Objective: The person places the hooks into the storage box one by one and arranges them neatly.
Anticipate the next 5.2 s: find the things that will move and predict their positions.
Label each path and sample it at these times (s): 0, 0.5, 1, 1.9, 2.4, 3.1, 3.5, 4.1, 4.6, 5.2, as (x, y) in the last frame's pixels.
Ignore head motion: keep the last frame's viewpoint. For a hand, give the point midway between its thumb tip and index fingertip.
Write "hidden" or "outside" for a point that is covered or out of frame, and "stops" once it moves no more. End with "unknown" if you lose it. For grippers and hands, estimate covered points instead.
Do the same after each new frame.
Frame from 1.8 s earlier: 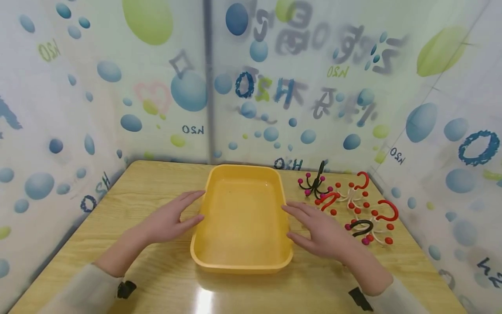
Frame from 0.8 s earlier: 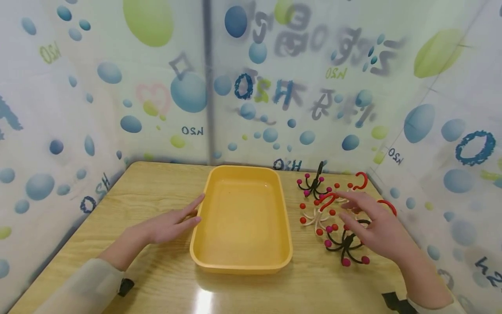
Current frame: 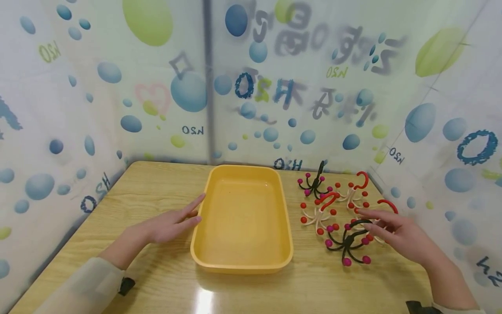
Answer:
black multi-prong hook with pink balls: (349, 241) (347, 241) (347, 241) (338, 239) (317, 223) (269, 200) (254, 187) (243, 178) (236, 182) (232, 185)
right hand: (360, 219) (362, 222) (361, 224) (354, 220) (332, 201) (277, 179) (258, 169) (242, 161) (235, 164) (230, 167)

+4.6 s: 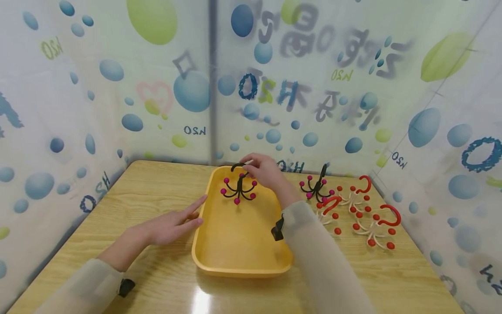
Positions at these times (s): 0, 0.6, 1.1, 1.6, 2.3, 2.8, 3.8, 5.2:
right hand: (237, 166) (233, 168) (232, 169) (233, 169) (266, 162) (316, 182) (331, 199) (331, 194)

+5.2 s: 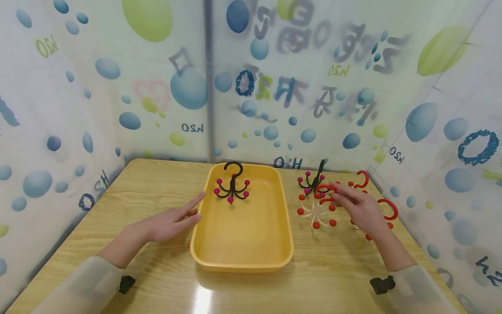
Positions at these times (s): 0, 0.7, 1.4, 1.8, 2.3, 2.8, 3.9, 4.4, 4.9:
white multi-prong hook with red balls: (317, 207) (301, 188) (265, 177) (261, 180) (260, 180) stops
right hand: (328, 190) (311, 168) (271, 159) (264, 161) (262, 163) (261, 168) (264, 168) (279, 170) (315, 184)

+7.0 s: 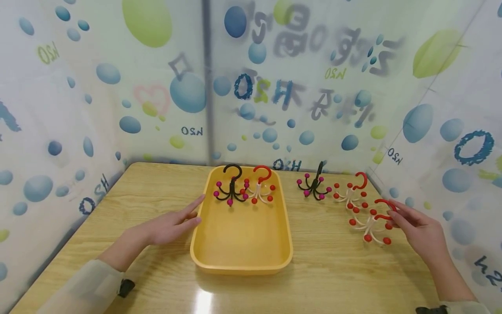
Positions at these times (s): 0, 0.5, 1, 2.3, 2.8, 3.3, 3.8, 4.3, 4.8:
white multi-prong hook with red balls: (372, 222) (354, 216) (325, 209) (239, 211) (228, 209) stops
right hand: (387, 206) (370, 201) (340, 193) (242, 192) (230, 192) (231, 191) (231, 193) (230, 193) (241, 189)

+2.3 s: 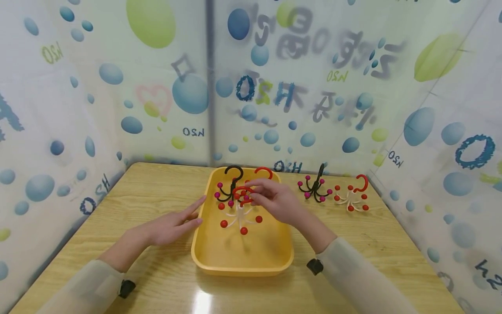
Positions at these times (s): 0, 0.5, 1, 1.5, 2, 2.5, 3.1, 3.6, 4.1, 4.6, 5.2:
white multi-prong hook with red balls: (241, 212) (230, 210) stops
right hand: (243, 193) (231, 193) (233, 193) (232, 194) (232, 194) (242, 191) (287, 199) (328, 204) (362, 185) (360, 179) (361, 181)

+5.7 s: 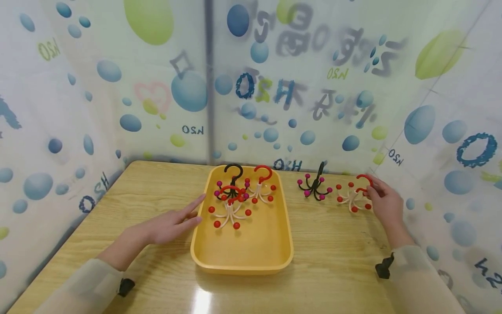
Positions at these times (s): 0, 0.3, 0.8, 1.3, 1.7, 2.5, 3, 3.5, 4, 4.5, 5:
white multi-prong hook with red balls: (354, 194) (357, 196) (345, 205) (316, 204) (290, 200) (260, 206) stops
right hand: (364, 180) (369, 181) (357, 187) (329, 185) (301, 181) (263, 187) (260, 191) (265, 192) (266, 193) (268, 192) (294, 187)

